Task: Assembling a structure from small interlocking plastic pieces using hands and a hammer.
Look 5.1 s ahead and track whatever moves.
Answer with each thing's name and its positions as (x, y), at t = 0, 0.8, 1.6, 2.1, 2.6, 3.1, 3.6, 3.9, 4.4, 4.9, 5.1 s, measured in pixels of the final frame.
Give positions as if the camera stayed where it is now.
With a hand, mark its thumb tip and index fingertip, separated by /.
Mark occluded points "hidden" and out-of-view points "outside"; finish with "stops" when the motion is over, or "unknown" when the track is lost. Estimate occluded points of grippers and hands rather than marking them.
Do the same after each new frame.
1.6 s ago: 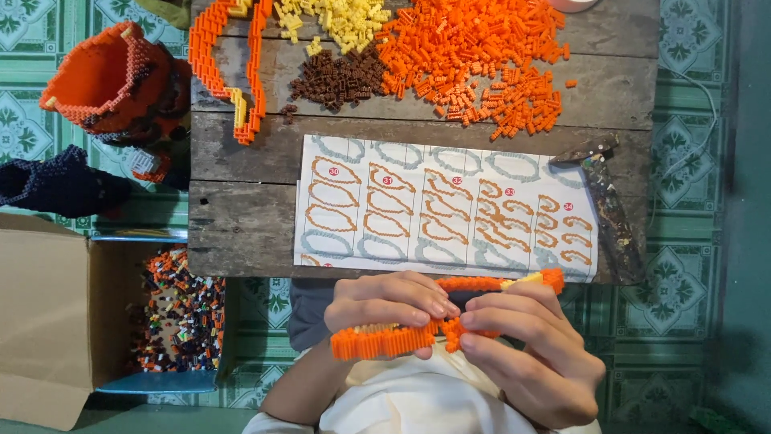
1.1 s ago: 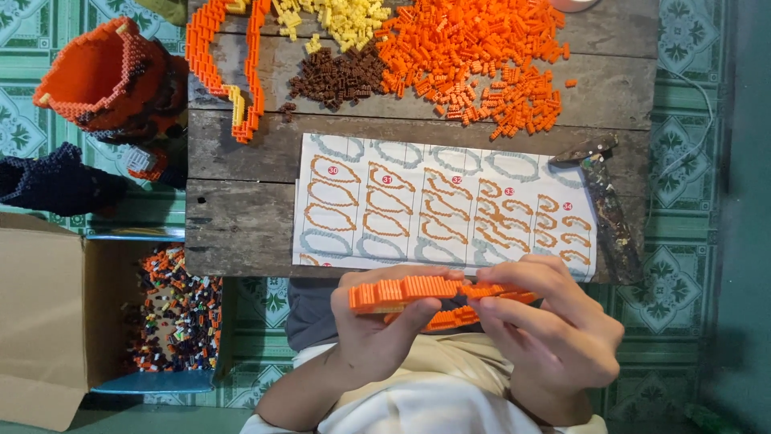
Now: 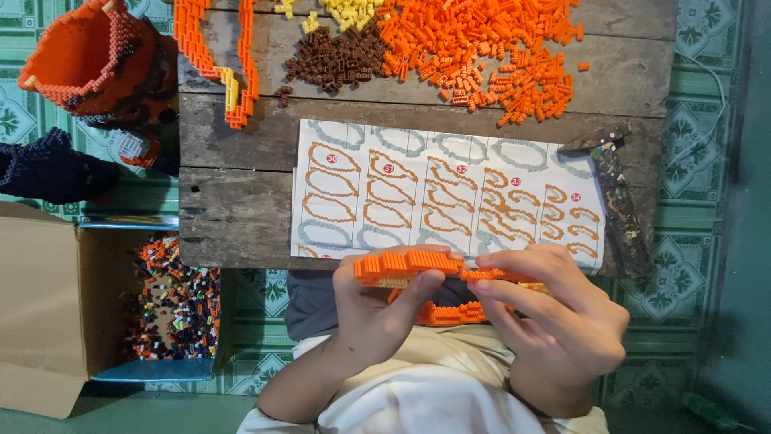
orange and yellow block ring: (451, 272) (446, 270) (448, 267) (441, 255) (458, 278) (482, 256) (493, 228) (518, 229) (503, 220) stops
left hand: (438, 278)/(443, 257) (442, 279)/(444, 258) (448, 281)/(448, 255) (440, 268)/(440, 241) (449, 295)/(445, 283) (416, 279)/(410, 229) (406, 294)/(403, 191) (418, 294)/(380, 187) (428, 291)/(407, 193) (424, 281)/(412, 192) (423, 277)/(413, 191)
right hand: (467, 300)/(482, 286) (464, 297)/(479, 281) (463, 296)/(476, 275) (464, 271)/(481, 254) (472, 307)/(475, 310) (469, 312)/(472, 324) (467, 278)/(480, 289) (493, 288)/(544, 244) (467, 276)/(469, 259) (462, 274)/(468, 262) (470, 278)/(470, 261)

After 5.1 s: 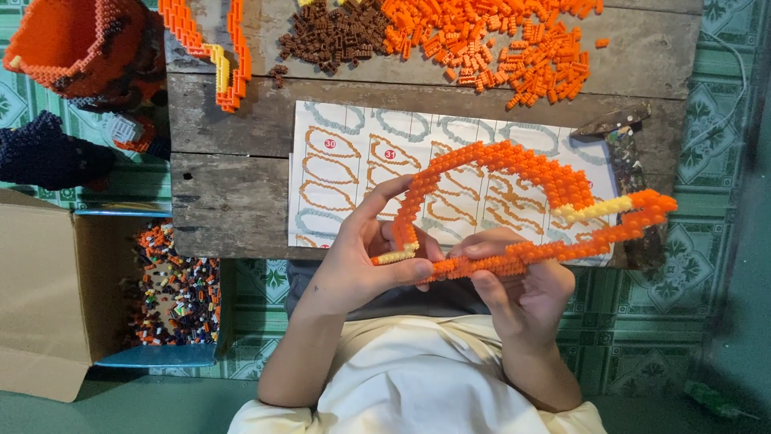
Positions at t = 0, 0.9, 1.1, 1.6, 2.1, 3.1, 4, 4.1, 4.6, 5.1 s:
orange and yellow block ring: (516, 212) (526, 215) (526, 213) (547, 264) (562, 325) (546, 264) (512, 168) (505, 161) (425, 225) (422, 220)
left hand: (425, 272)/(417, 180) (431, 272)/(429, 181) (435, 274)/(432, 186) (443, 307)/(425, 216) (439, 319)/(445, 294) (441, 302)/(429, 265) (455, 256)/(432, 235) (448, 259)/(439, 235) (394, 246)/(386, 193) (370, 220)/(369, 204)
right hand: (475, 274)/(475, 256) (472, 272)/(481, 258) (467, 265)/(479, 256) (472, 295)/(513, 273) (527, 331)/(500, 300) (471, 298)/(491, 292) (456, 268)/(503, 196) (458, 265)/(506, 191) (478, 278)/(473, 211) (474, 246)/(486, 205)

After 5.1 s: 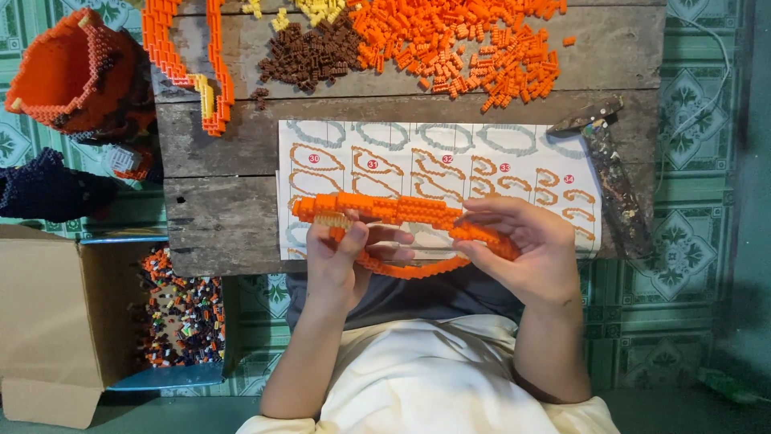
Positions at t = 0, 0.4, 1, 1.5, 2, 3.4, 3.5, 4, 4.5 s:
orange and yellow block ring: (407, 227) (404, 228) (406, 227) (424, 225) (423, 227) (406, 222) stops
left hand: (357, 230)/(357, 216) (357, 229)/(357, 212) (353, 232)/(364, 208) (378, 251)/(379, 205) (360, 237)/(354, 194) (346, 228)/(343, 194) stops
right hand: (460, 248)/(467, 207) (456, 254)/(462, 230) (455, 246)/(462, 212) (469, 234)/(473, 199) (469, 236)/(469, 202) (456, 225)/(454, 211) stops

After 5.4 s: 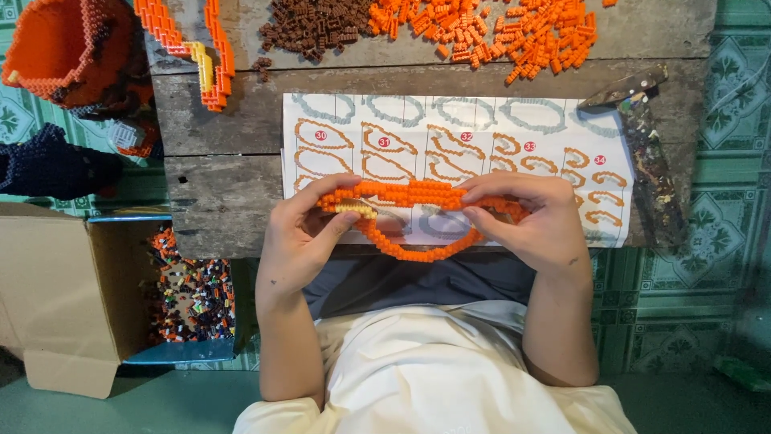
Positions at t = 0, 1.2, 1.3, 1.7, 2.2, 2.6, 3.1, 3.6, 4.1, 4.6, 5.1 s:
orange and yellow block ring: (422, 212) (422, 217) (418, 228) (389, 260) (381, 275) (380, 279) (388, 305) (384, 336) (379, 341) (384, 333) (386, 328)
left hand: (356, 216)/(356, 180) (359, 230)/(351, 178) (353, 254)/(354, 187) (412, 274)/(424, 213) (415, 275)/(412, 231) (420, 264)/(413, 235) (432, 300)/(422, 277) (422, 342)/(412, 325) (423, 347)/(415, 333) (417, 333)/(420, 323) (413, 327)/(420, 316)
right hand: (470, 214)/(469, 200) (468, 217)/(473, 206) (472, 224)/(478, 215) (459, 254)/(465, 245) (447, 260)/(450, 253) (440, 258)/(448, 253) (443, 294)/(460, 288) (445, 342)/(468, 319) (446, 345)/(466, 321) (448, 340)/(468, 315) (447, 332)/(463, 309)

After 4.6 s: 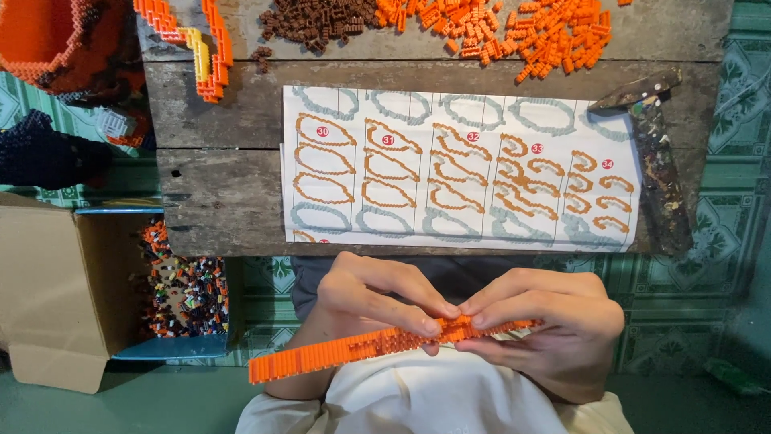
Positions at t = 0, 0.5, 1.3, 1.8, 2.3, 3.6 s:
left hand: (427, 344)/(432, 334) (423, 337)/(431, 326) (428, 334)/(433, 317) (420, 332)/(431, 322) (414, 329)/(429, 324) (416, 335)/(428, 325)
right hand: (457, 349)/(480, 325) (456, 340)/(475, 318) stops

